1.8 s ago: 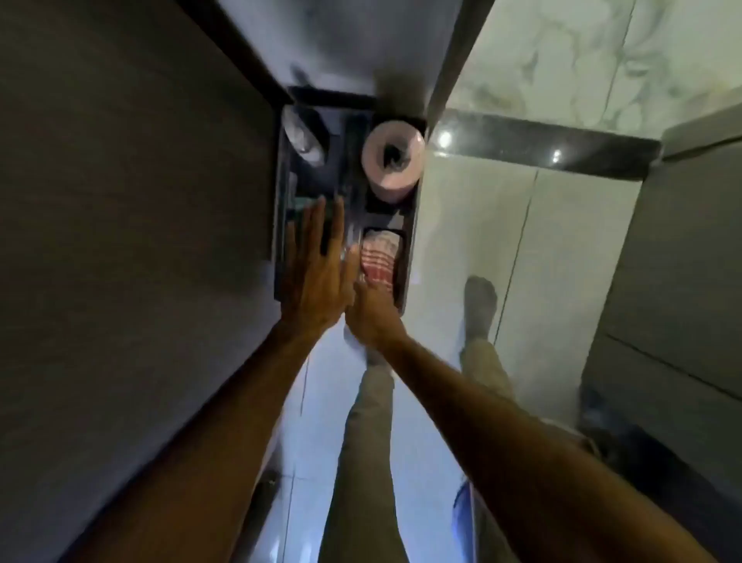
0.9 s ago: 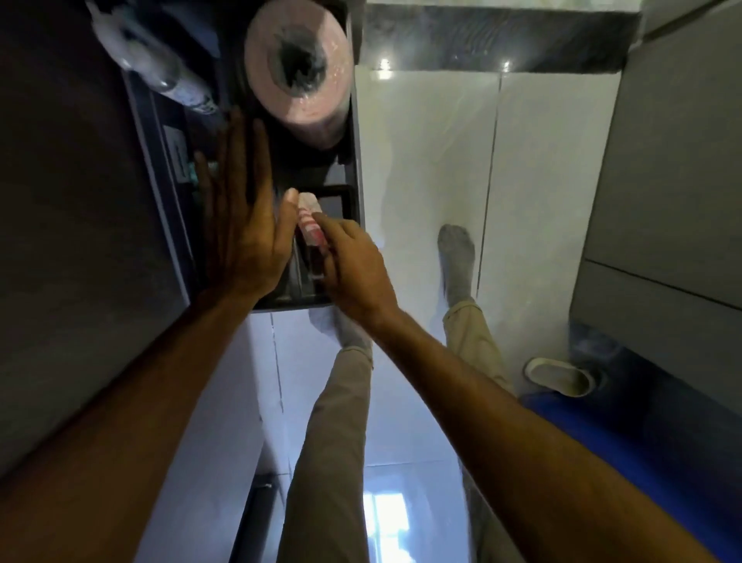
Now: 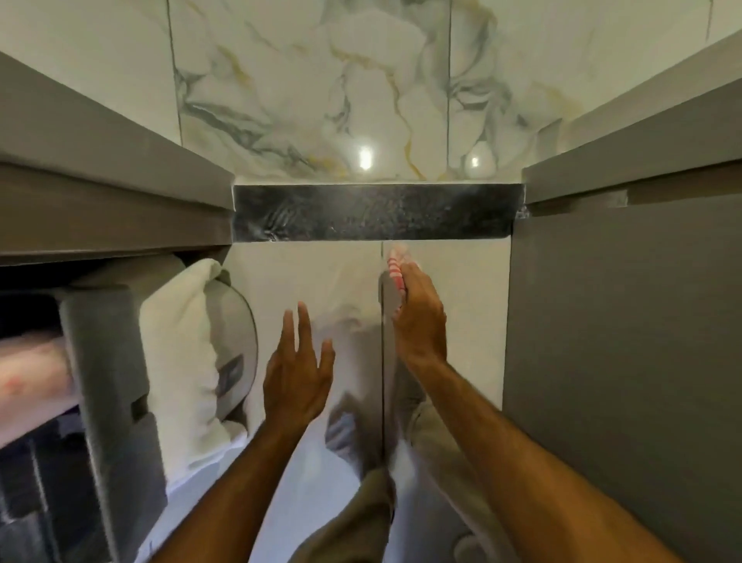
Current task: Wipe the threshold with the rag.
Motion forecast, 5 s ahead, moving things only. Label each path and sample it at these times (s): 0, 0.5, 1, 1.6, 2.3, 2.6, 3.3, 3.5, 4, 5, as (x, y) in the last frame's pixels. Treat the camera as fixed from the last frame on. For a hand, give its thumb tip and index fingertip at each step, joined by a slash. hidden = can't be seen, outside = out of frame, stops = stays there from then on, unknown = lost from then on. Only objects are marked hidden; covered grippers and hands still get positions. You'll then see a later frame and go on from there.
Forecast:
red and white striped rag: (398, 274) (397, 247) (401, 234) (450, 237) (429, 206) (353, 234) (256, 236) (308, 220) (322, 229) (289, 255)
left hand: (330, 332)/(299, 300) (328, 287)/(311, 258) (326, 284)/(314, 257) (324, 284)/(313, 256) (322, 281)/(308, 254) (311, 280)/(297, 256) (273, 287)/(250, 270) (277, 286)/(254, 267) stops
right hand: (399, 278)/(407, 255) (386, 257)/(407, 238) (390, 247)/(408, 220) (431, 247)/(455, 224) (400, 205)/(430, 192) (345, 249)/(347, 219) (268, 253)/(251, 226) (300, 244)/(299, 212) (314, 251)/(318, 220) (300, 274)/(286, 247)

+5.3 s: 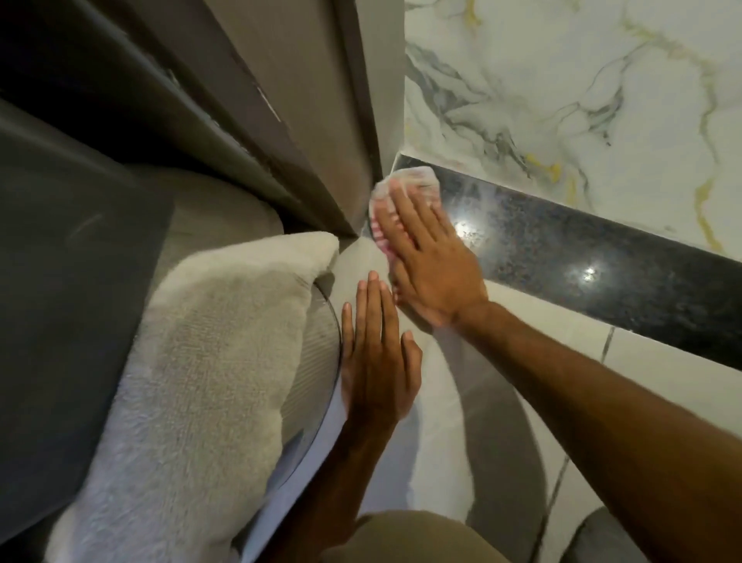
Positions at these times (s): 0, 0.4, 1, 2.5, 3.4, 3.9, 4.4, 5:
red and white striped rag: (403, 207) (464, 202) (475, 195) outside (723, 351) (571, 329) (439, 254) (474, 322)
left hand: (400, 331)/(376, 285) (401, 333)/(372, 285) (408, 330)/(391, 284) (555, 354)/(570, 294) (463, 362)/(452, 310) (431, 353)/(421, 301) (417, 349)/(397, 303) (452, 394)/(414, 325)
right hand: (387, 247)/(393, 195) (436, 239)/(441, 183) (450, 242)/(463, 184) outside (672, 373)/(737, 335) (551, 371)/(563, 314) (431, 303)/(428, 249) (467, 380)/(468, 312)

